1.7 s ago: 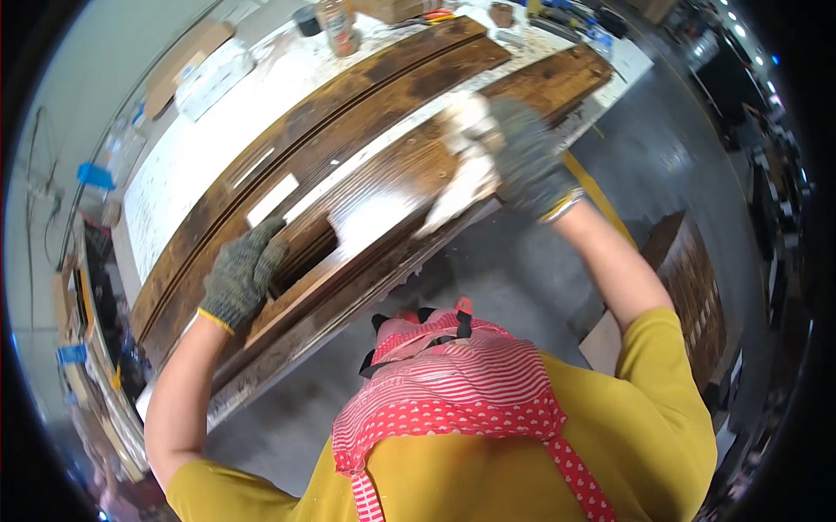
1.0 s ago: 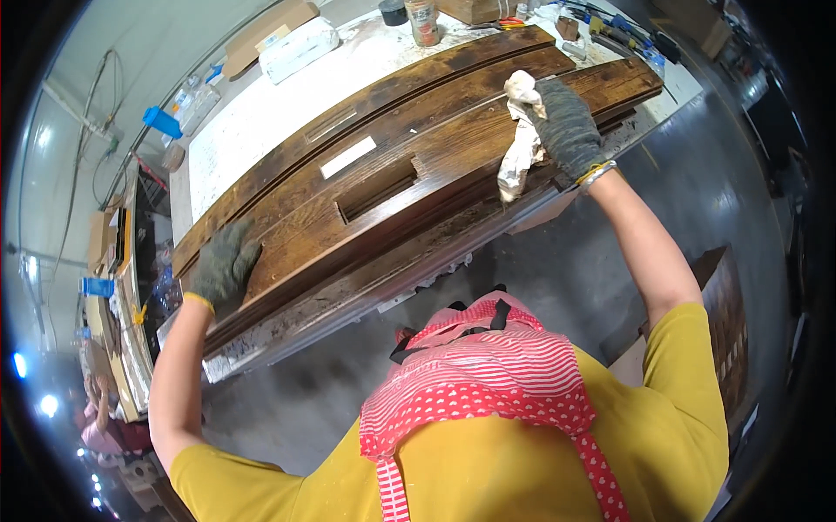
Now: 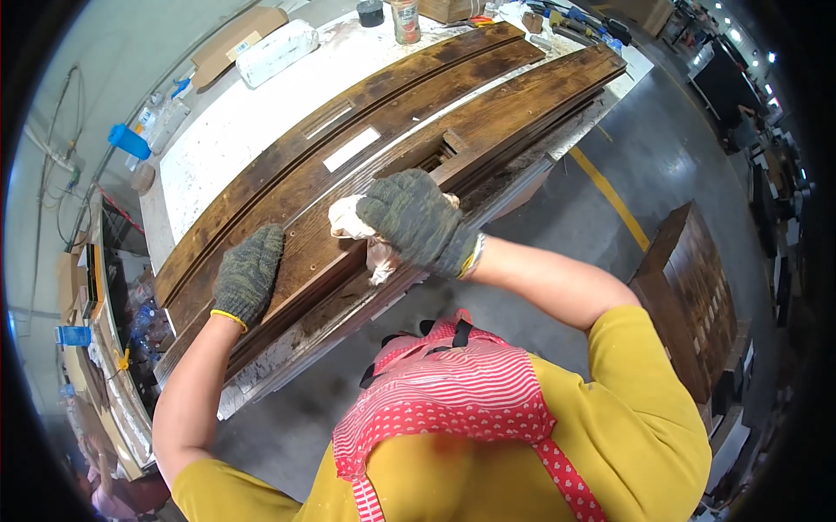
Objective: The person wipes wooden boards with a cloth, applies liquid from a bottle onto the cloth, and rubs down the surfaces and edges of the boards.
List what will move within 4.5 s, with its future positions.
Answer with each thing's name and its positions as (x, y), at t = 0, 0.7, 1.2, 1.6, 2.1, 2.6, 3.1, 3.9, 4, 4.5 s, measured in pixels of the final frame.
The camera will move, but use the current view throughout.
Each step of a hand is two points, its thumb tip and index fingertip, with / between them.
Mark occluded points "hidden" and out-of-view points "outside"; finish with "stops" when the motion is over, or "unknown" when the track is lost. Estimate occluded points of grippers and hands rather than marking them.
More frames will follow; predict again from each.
stained white cloth: (358, 226) (435, 165) (361, 220) (364, 229) (315, 270) (212, 349) (190, 376) (192, 379) (176, 400) (202, 409)
dark wooden board with rectangular cutout: (359, 191) (358, 209) (329, 234) (323, 238) (290, 261) (298, 257) (286, 268) (258, 293) (259, 296) (181, 373)
left hand: (265, 259)/(276, 230) (262, 261)/(272, 235) (230, 285)/(218, 259) (231, 289)/(229, 263) (210, 307)/(205, 278) (193, 337)/(191, 316) (198, 341)/(198, 319) (183, 343)/(186, 322) (183, 339)/(185, 318) (224, 417)/(170, 382)
right hand: (377, 238)/(376, 215) (442, 177)/(446, 158) (379, 227)/(371, 213) (370, 231)/(364, 208) (319, 262)/(315, 242) (238, 363)/(225, 352) (205, 383)/(203, 373) (203, 392)/(191, 378) (196, 401)/(182, 392) (206, 406)/(184, 392)

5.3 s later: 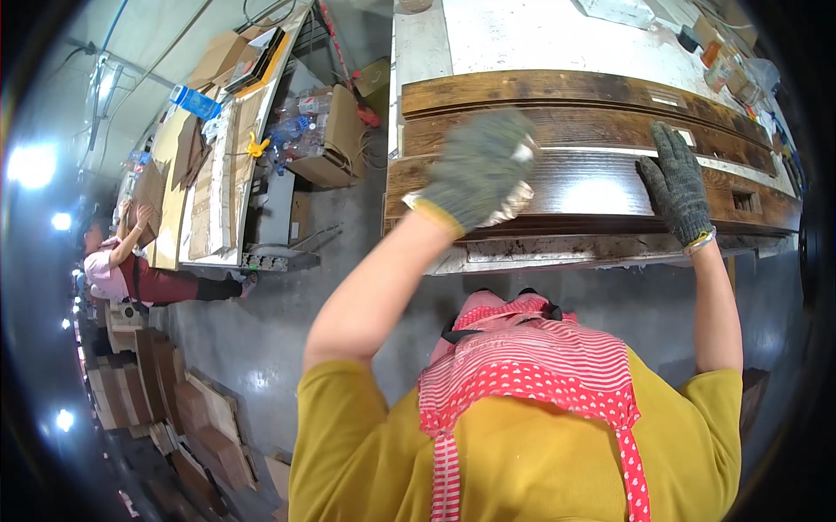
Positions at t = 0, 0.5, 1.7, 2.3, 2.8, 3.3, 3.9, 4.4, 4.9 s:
stained white cloth: (509, 198) (429, 145) (365, 195) (544, 146) (545, 151) (644, 159) (728, 191) (757, 195) (766, 211)
dark wooden board with rectangular cutout: (598, 185) (607, 186) (613, 188) (637, 184) (646, 186) (686, 192) (611, 189) (706, 201) (717, 199)
left hand: (509, 163)/(512, 135) (419, 147)/(421, 137) (358, 164)/(366, 147) (419, 162)/(425, 146) (415, 161)/(424, 147) (469, 145)/(469, 123) (426, 158)/(444, 133) (686, 175)/(679, 159) (697, 176)/(686, 168)
right hand: (647, 164)/(659, 128) (648, 168)/(658, 134) (636, 182)/(643, 145) (473, 155)/(470, 142) (486, 168)/(479, 159) (596, 147)/(592, 143) (699, 178)/(697, 176) (730, 174)/(729, 172) (763, 189)/(762, 182)

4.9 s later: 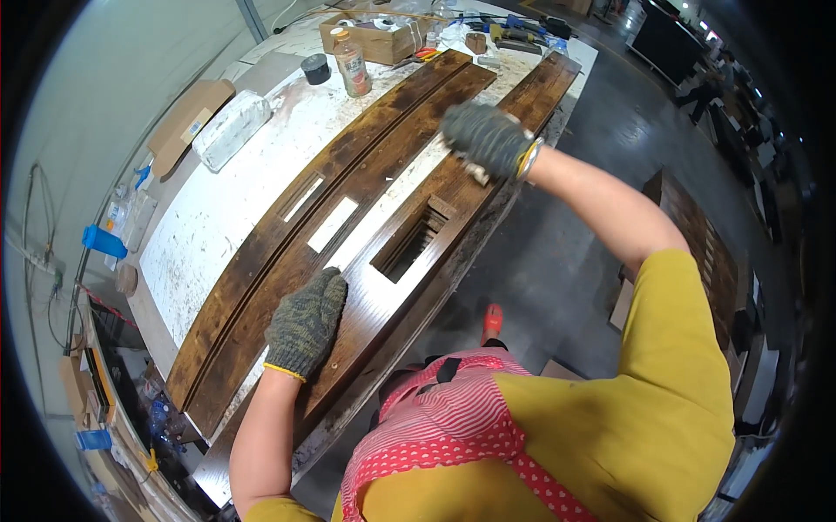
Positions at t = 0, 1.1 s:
stained white cloth: (475, 167) (535, 105)
dark wooden board with rectangular cutout: (370, 290) (431, 210)
left hand: (337, 289)/(335, 277) (392, 247)/(364, 232)
right hand: (450, 153)/(443, 148) (512, 86)/(507, 84)

